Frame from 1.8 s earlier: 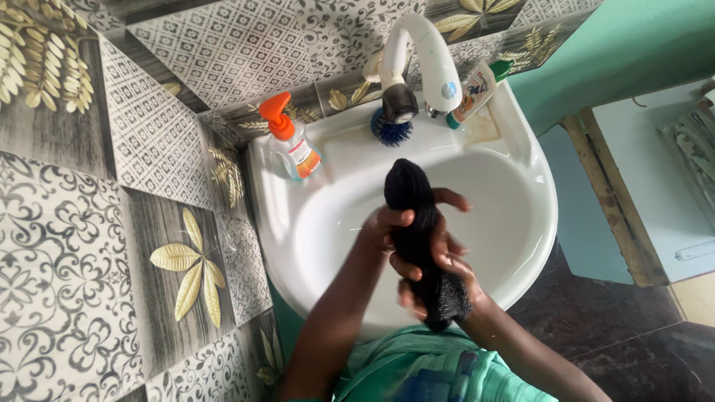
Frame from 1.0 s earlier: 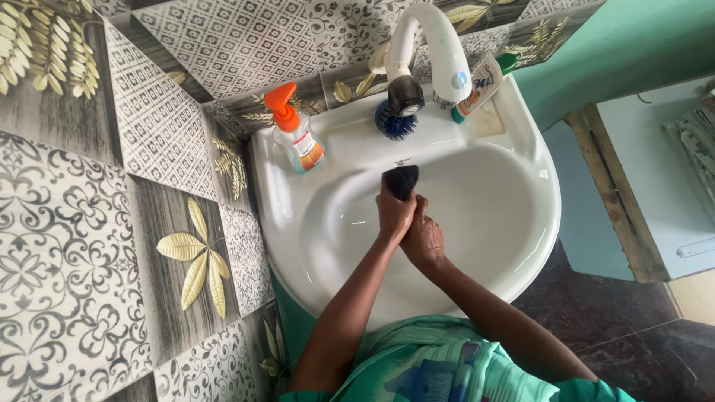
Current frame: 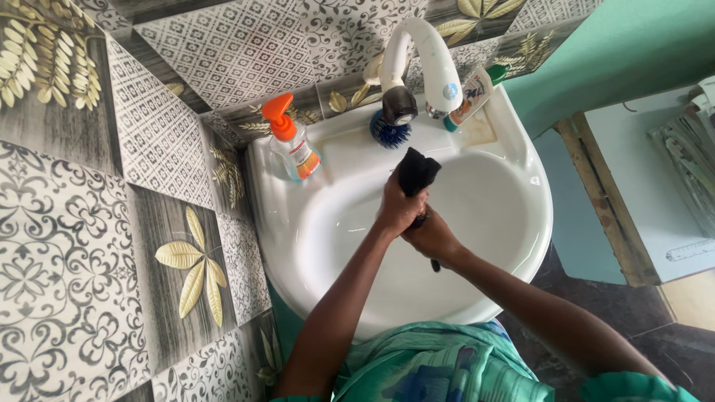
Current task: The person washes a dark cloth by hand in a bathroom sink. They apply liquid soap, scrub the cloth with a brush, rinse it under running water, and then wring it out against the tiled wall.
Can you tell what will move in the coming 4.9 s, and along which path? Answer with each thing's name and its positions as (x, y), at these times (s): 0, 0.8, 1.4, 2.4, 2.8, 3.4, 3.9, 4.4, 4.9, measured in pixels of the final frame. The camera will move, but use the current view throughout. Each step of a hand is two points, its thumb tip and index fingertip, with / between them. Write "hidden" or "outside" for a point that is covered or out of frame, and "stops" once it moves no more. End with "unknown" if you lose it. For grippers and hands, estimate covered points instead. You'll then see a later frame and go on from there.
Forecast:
black cloth: (417, 188) (398, 178) (398, 191) (378, 138) outside hidden hidden hidden hidden
left hand: (428, 187)/(422, 172) (404, 182)/(390, 166) (405, 181)/(378, 152) (301, 138)/(276, 114) outside unknown
right hand: (400, 226)/(410, 215) (380, 224)/(398, 199) (434, 195)/(432, 183) (468, 98)/(467, 75) outside unknown

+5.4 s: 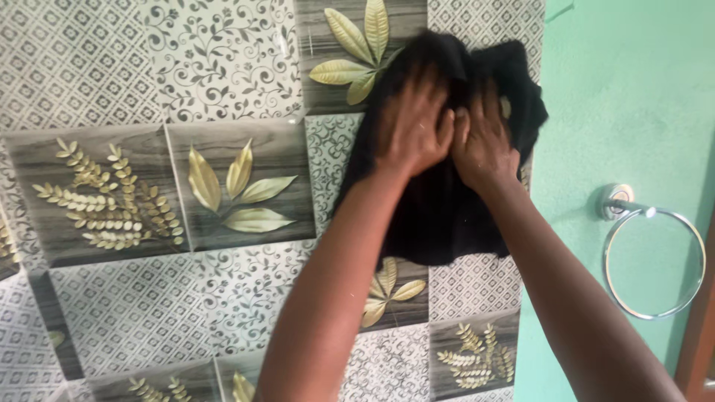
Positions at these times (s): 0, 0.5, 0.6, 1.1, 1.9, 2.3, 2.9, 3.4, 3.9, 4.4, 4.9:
black cloth: (447, 162) (433, 126) (428, 146) (410, 274) (87, 329) outside outside (354, 351) outside outside outside
left hand: (449, 110)/(439, 77) (440, 63)/(409, 26) (434, 91)/(404, 49) (409, 233)/(391, 197) (84, 277)/(6, 239) (33, 367)/outside outside (352, 331)/(330, 289) outside/(434, 381) outside outside
right hand: (458, 112)/(478, 76) (458, 66)/(492, 32) (456, 89)/(491, 51) (428, 231)/(461, 198) (106, 277)/(127, 211) (54, 352)/(74, 285) outside (372, 329)/(401, 293) outside/(478, 390) outside outside

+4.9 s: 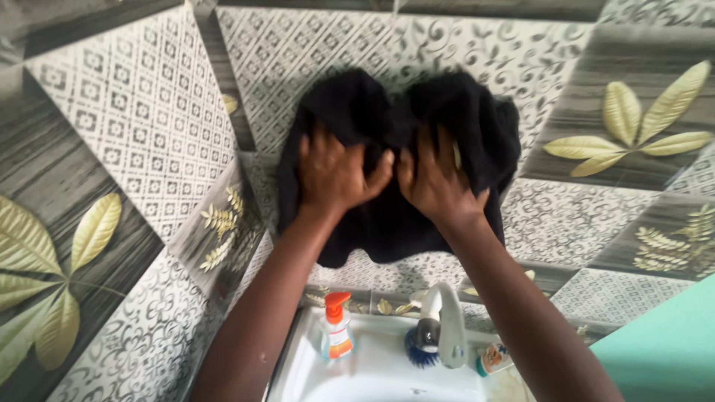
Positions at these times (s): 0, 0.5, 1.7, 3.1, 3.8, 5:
black cloth: (393, 165) (412, 193) (551, 251) outside outside outside
left hand: (388, 155)/(363, 126) (410, 191)/(405, 166) (574, 249)/(600, 232) unknown
right hand: (406, 150)/(423, 123) (422, 182)/(431, 158) (582, 254)/(598, 244) unknown

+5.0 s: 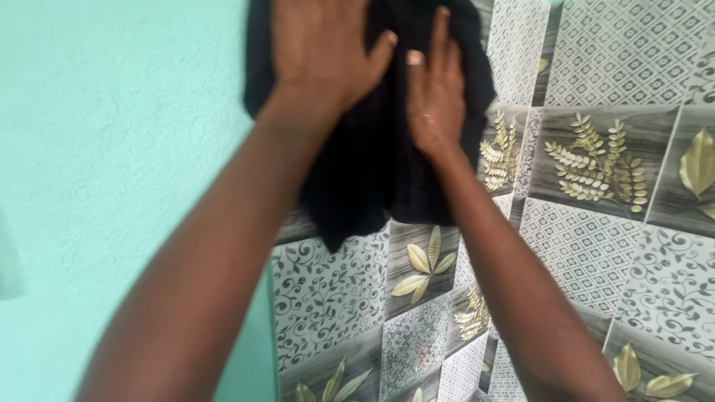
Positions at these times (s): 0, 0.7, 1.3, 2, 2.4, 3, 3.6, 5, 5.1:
black cloth: (374, 117) (412, 66) (495, 51) (429, 202) (367, 263) (346, 348) (434, 350) outside outside
left hand: (393, 34)/outside outside outside (449, 172)/(457, 135) (384, 229)/(384, 197) (358, 328)/(357, 297) (436, 340)/(442, 309) outside outside
right hand: (415, 58)/(444, 17) outside (535, 2)/outside (460, 177)/(480, 155) (400, 225)/(416, 196) (368, 310)/(377, 278) (448, 321)/(457, 305) outside outside

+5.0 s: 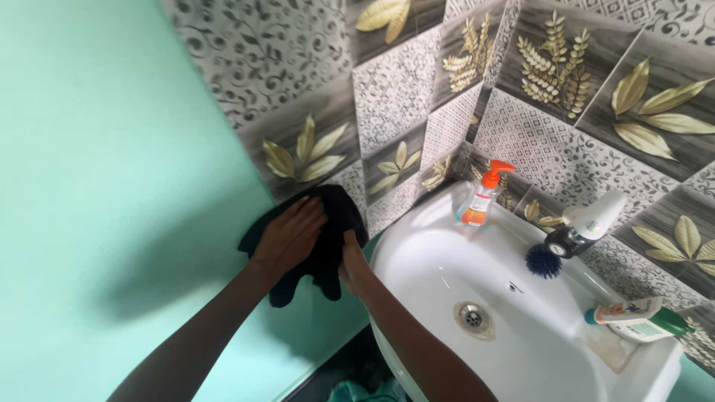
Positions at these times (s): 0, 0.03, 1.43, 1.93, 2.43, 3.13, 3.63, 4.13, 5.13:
black cloth: (313, 240) (312, 236) outside outside outside outside outside outside (707, 148)
left hand: (315, 232)/(323, 210) (316, 228)/(323, 206) outside outside outside outside outside outside (705, 144)/outside
right hand: (350, 228)/(334, 225) (350, 223)/(338, 220) outside outside outside unknown

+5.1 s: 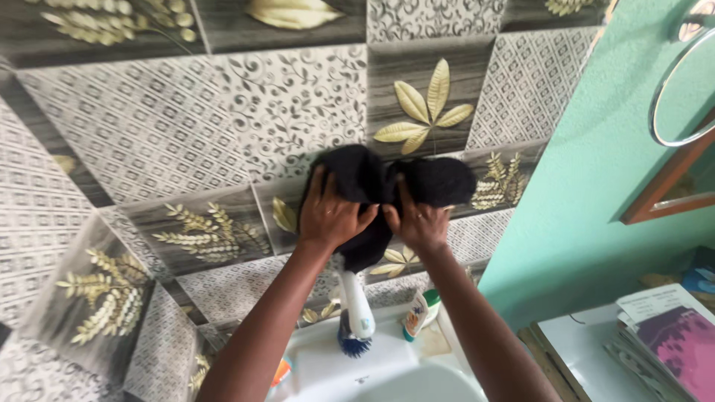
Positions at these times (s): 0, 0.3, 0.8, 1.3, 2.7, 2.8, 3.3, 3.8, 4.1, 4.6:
black cloth: (380, 199) (458, 198) (503, 224) (511, 238) outside outside (304, 389) outside outside outside
soap bottle with orange pump: (280, 372) (280, 372) (280, 372) (280, 372) (210, 388) (206, 391) (203, 389) (215, 390) (251, 373) (271, 362)
left hand: (377, 202)/(366, 172) (450, 211)/(452, 186) (487, 235)/(503, 218) (470, 268)/(475, 254) (232, 387)/(203, 375) (227, 388)/(195, 380) (222, 387)/(196, 380) (233, 391)/(209, 378) (266, 375)/(240, 365) (287, 365)/(261, 355)
right hand: (386, 205)/(403, 175) (456, 212)/(486, 187) (506, 233)/(519, 217) (530, 232)/(534, 220) outside outside/(282, 394) outside/(278, 360) outside outside outside

